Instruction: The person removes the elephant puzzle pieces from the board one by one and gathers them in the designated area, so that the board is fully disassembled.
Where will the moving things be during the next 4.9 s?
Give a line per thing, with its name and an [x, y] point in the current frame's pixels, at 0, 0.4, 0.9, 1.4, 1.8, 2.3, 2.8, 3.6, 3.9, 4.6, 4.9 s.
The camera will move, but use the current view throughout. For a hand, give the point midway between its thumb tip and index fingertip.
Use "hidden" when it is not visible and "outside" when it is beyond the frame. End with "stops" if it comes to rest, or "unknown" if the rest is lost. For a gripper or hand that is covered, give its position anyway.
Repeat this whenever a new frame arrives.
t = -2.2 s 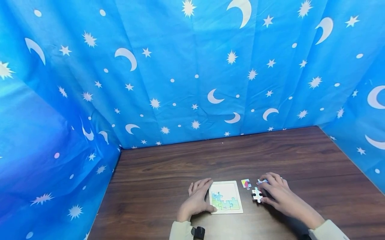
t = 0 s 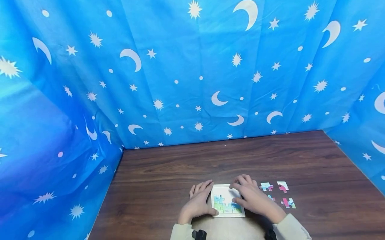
light blue puzzle edge piece: [220, 199] [220, 199] [220, 199] [220, 199] [220, 199] [220, 198] [220, 197] [238, 190] [248, 193] [253, 205] [253, 203]
right hand: [233, 194] [224, 199] [223, 200] [223, 199] [222, 199] [223, 197] [223, 198] [242, 191] [252, 193] [257, 205] [254, 202]

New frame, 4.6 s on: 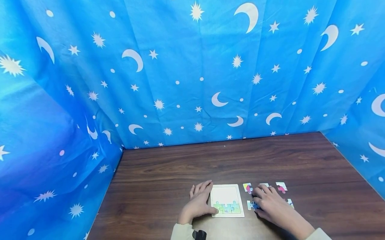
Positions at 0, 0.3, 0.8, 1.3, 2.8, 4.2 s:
blue and green puzzle corner piece: [236, 208] [236, 208] [236, 208] [236, 207] [236, 207] [266, 205]
right hand: [256, 206] [253, 202] [241, 209] [240, 209] [240, 207] [271, 202]

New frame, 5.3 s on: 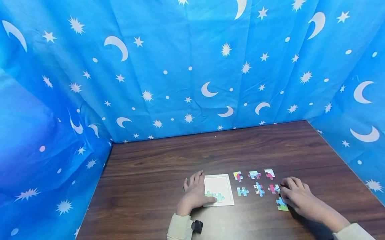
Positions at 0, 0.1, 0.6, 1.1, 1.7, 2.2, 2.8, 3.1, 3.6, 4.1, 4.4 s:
blue and green puzzle edge piece: [219, 197] [219, 197] [219, 197] [219, 197] [219, 197] [219, 197] [218, 196] [217, 197] [216, 194] [229, 195] [238, 194]
right hand: [285, 200] [285, 200] [284, 198] [264, 187] [229, 190] [222, 199] [223, 198] [222, 197] [222, 195] [234, 195] [242, 195]

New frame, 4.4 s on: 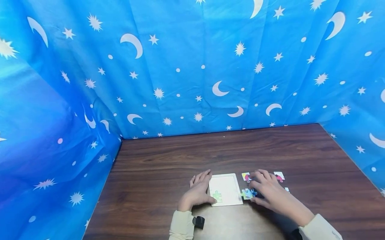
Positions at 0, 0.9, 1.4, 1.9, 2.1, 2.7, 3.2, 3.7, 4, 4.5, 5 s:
blue and green puzzle edge piece: [248, 194] [273, 206] [274, 209] stops
right hand: [252, 195] [277, 206] [278, 211] [270, 205] [260, 199] [232, 194] [222, 199] [223, 200] [222, 197] stops

